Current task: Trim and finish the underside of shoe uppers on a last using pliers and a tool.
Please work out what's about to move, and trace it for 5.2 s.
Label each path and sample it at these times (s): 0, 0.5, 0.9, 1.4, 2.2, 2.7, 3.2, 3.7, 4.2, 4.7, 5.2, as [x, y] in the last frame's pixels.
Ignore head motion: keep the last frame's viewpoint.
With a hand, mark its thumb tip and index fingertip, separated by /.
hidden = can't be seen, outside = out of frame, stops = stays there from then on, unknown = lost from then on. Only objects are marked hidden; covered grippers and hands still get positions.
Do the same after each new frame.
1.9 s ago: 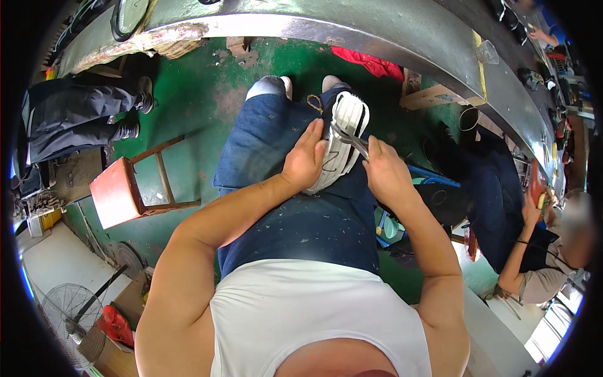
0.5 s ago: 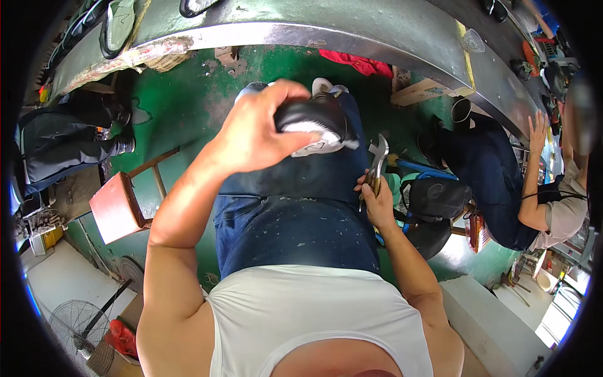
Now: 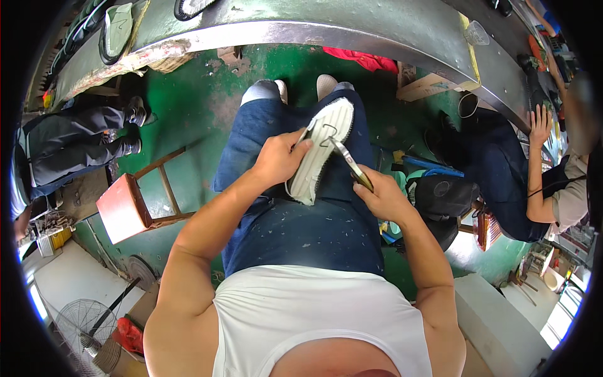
metal lasting pliers: [350, 162] [354, 149] [334, 153] [348, 138] [342, 151] [354, 126] [345, 126] [338, 174] [325, 171] [326, 170] [330, 198]
left hand: [310, 144]/[310, 133] [314, 133]/[311, 141] [311, 129]/[320, 124] [324, 130]/[321, 116] [325, 139]/[332, 115] [329, 138]/[338, 127] [329, 138]/[313, 118] [332, 140]/[330, 130] [329, 136]/[329, 130] [325, 139]/[325, 132] [325, 154]/[317, 124]
right hand: [359, 185]/[357, 172] [359, 166]/[365, 170] [334, 171]/[340, 169] [350, 157]/[352, 156] [334, 162]/[331, 173] [362, 128]/[358, 141] [351, 139]/[356, 149] [356, 192]/[356, 170] [336, 190]/[337, 181] [343, 182]/[347, 176] [347, 207]/[352, 200]

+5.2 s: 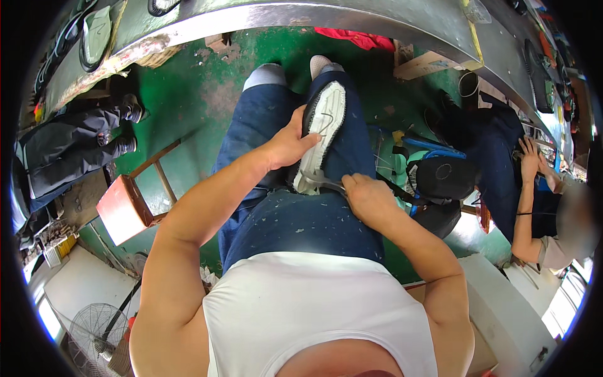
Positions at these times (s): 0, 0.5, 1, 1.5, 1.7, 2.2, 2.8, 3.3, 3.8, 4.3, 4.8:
metal lasting pliers: [329, 185] [342, 151] [336, 145] [355, 141] [354, 140] [357, 138] [354, 139] [323, 146] [321, 140] [328, 139] [337, 136]
black and green shoe on last: [320, 135] [320, 135] [315, 131] outside outside outside stops
black and green shoe on last: [164, 6] [164, 6] [164, 6] [164, 6] [164, 6] outside [234, 45] [288, 144] [290, 145] [291, 145] [310, 169]
left hand: [321, 139]/[312, 108] [312, 167]/[293, 124] [314, 152]/[297, 115] outside outside outside [247, 7]/outside [283, 107]/[284, 80] [290, 109]/[288, 82] [287, 110]/[289, 85] [309, 207]/[296, 157]
right hand: [347, 193]/[351, 186] [350, 174]/[357, 178] [342, 161]/[344, 167] [360, 147]/[347, 159] [360, 144]/[346, 158] [363, 140]/[347, 155] [353, 154]/[346, 155] [323, 178]/[318, 163] [320, 164]/[313, 158] [343, 166]/[341, 147] [319, 170]/[318, 142]

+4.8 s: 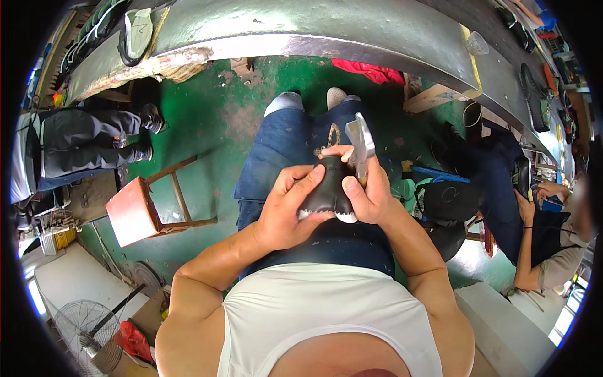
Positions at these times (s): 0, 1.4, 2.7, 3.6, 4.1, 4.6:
metal lasting pliers: [360, 151] [356, 175] [355, 127] [382, 171] [361, 164] [360, 146]
black and green shoe on last: [329, 187] [342, 155] [341, 156] [339, 125] [337, 157] [335, 159]
left hand: [330, 215]/[325, 167] [323, 184]/[321, 145] [337, 160]/[342, 133] [353, 99]/[341, 83] [330, 143]/[324, 145] [329, 125]/[342, 134]
right hand: [344, 179]/[344, 156] [368, 193]/[368, 177] [361, 141]/[368, 142] [374, 188]/[372, 181] [368, 185]/[366, 174] [372, 163]/[379, 161]

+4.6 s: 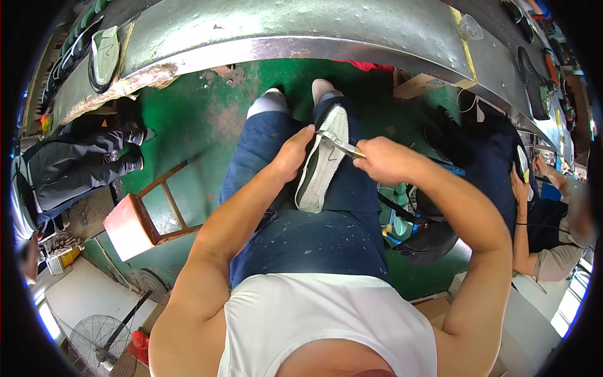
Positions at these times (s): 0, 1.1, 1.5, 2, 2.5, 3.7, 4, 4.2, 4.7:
metal lasting pliers: [343, 147] [363, 163] [349, 131] [335, 176] [333, 170] [336, 170] [352, 175] [355, 139] [348, 191]
left hand: [310, 126]/[325, 133] [338, 137]/[331, 130] [339, 139]/[328, 132] [340, 139]/[331, 132] [323, 147]/[323, 126] [310, 155]/[305, 140] [324, 153]/[306, 133] [329, 154]/[306, 134] [332, 159]/[304, 137]
right hand: [357, 165]/[365, 162] [367, 176]/[359, 181] [356, 146]/[364, 158] [356, 189]/[355, 165] [341, 174]/[345, 167] [338, 190]/[345, 195] [351, 194]/[348, 195] [354, 174]/[361, 179] [357, 205]/[365, 206]

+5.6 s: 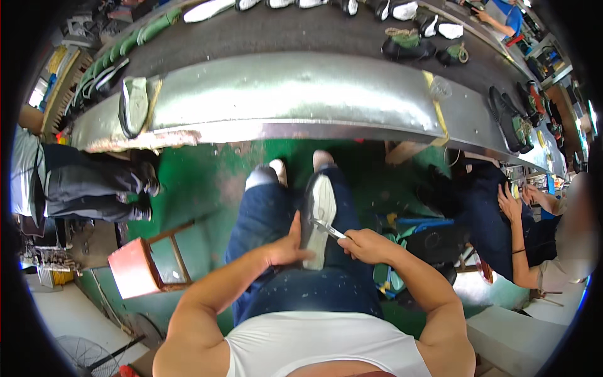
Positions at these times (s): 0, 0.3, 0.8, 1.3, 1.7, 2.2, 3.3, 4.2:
metal lasting pliers: [332, 231] [339, 186] [358, 50] [354, 53] [345, 53] [346, 47] [351, 106] [290, 198]
black and green shoe on last: [318, 221] [316, 220] [249, 68] [230, 15] [234, 20] stops
black shoe on last, white underside: [347, 6] [347, 6] [347, 6] [347, 6] [347, 6] [352, 1] [238, 86] [306, 230]
black shoe on last, white underside: [313, 3] [313, 3] [313, 3] [313, 3] outside outside [216, 70] [216, 70]
left hand: [312, 255]/[293, 213] [316, 213]/[302, 200] [230, 72]/[232, 73] [243, 28]/[235, 18] outside/[311, 0] [347, 7]/[329, 8] [273, 67]/[264, 43] [304, 206]/[305, 172]
right hand: [337, 240]/[346, 246] [344, 192]/[353, 206] [364, 63]/[375, 58] [359, 62]/[369, 56] [354, 62]/[363, 56] [353, 57]/[364, 51] [348, 119]/[359, 103] [319, 194]/[313, 182]

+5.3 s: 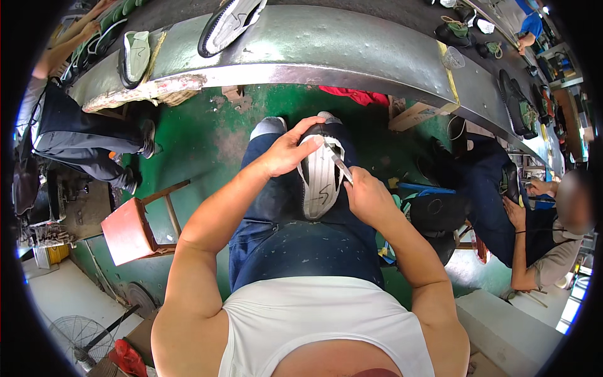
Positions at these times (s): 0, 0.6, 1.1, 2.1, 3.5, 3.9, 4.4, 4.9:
metal lasting pliers: [340, 165] [348, 175] [359, 174] [333, 198] [344, 181] [371, 185] [348, 192] [336, 179]
black shoe on last, white underside: [320, 174] [321, 181] [325, 180] [325, 180] [327, 175] [318, 153] [320, 174] [323, 177]
left hand: [321, 143]/[328, 122] [322, 162]/[319, 146] [311, 151]/[319, 152] [305, 187]/[309, 173] [314, 204]/[300, 170] [313, 171]/[322, 122] [308, 177]/[307, 172] [305, 172]/[309, 164]
right hand: [345, 181]/[350, 174] [334, 182]/[338, 174] [345, 190]/[344, 177] [351, 210]/[352, 199] [345, 186]/[352, 183] [362, 201]/[364, 194] [357, 214]/[354, 198] [352, 196]/[359, 191]

